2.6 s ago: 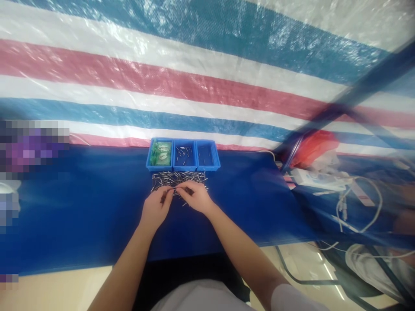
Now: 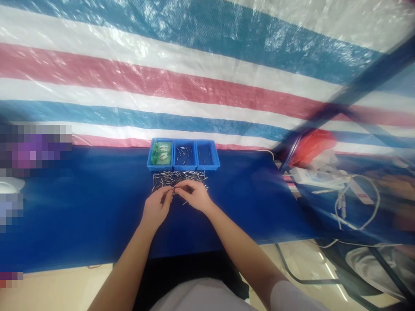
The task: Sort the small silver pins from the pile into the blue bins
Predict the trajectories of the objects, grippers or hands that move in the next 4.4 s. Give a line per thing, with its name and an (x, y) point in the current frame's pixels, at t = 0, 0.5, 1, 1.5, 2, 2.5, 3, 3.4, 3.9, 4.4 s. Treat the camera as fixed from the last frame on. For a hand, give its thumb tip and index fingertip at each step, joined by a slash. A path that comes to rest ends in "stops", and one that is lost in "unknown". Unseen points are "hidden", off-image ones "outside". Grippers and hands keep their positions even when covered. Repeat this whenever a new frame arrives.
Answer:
right hand: (176, 190)/(175, 188) (176, 192)/(174, 190) (176, 192)/(175, 189) (178, 191)/(178, 189) (179, 188)/(180, 187) (180, 188)/(179, 186) (179, 189)/(179, 188) (180, 188)/(180, 187) (182, 185)/(179, 180) (181, 192)/(174, 191)

